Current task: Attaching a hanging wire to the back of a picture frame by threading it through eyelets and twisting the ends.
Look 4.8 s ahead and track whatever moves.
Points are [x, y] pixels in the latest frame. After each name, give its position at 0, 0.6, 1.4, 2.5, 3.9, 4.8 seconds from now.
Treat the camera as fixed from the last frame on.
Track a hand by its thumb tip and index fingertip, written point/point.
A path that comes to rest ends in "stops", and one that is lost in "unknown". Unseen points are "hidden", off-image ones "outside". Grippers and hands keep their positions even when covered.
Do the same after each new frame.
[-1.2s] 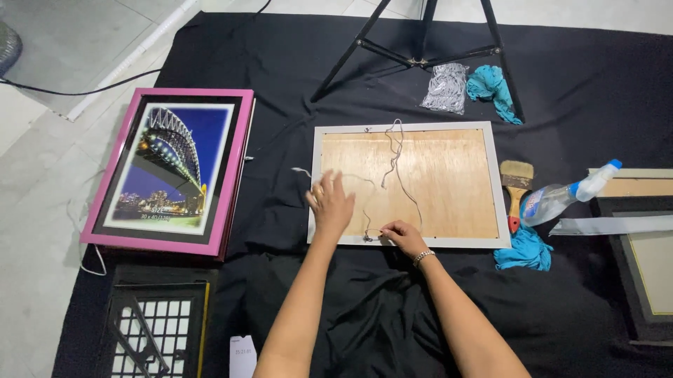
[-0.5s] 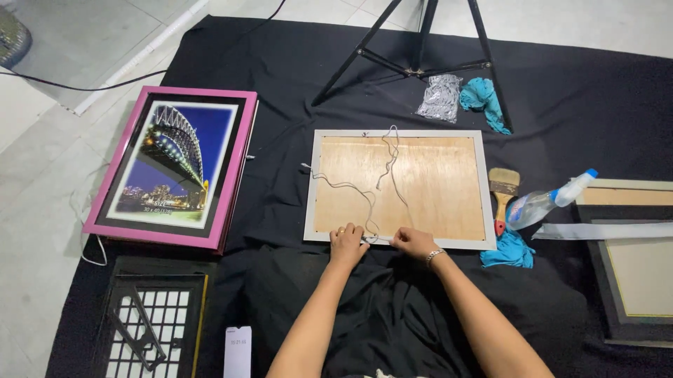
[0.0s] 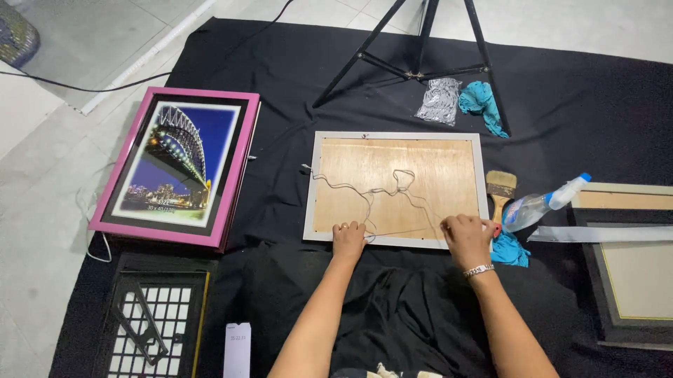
thin grey-white hanging cord: [397, 193] [399, 191] [389, 197] [388, 195] [389, 188] [390, 210]
left hand: [365, 242]/[362, 231] [363, 236]/[358, 230] [354, 219]/[353, 222] [334, 149]/[334, 146] [422, 232]/[418, 214] [386, 181]/[393, 192]
right hand: [446, 229]/[447, 228] [437, 214]/[436, 211] [428, 231]/[427, 228] [361, 230]/[363, 235] [424, 187]/[417, 197] [386, 219]/[385, 215]

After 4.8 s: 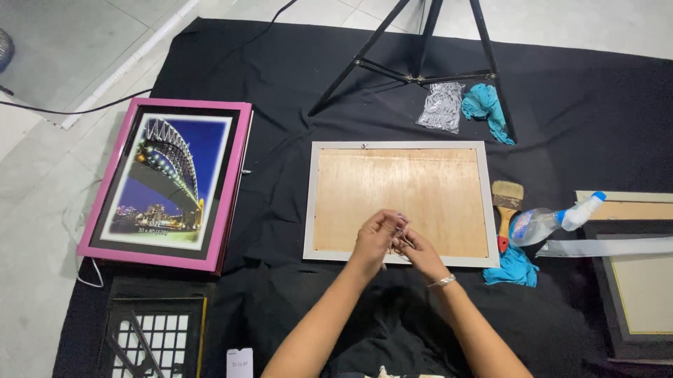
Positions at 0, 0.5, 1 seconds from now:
thin grey-white hanging cord: [397, 237] [484, 205] [512, 170]
left hand: [394, 212]/[402, 222] [373, 267]/[375, 248] [369, 267]/[369, 255]
right hand: [393, 243]/[391, 238] [490, 201]/[490, 205] [507, 193]/[522, 185]

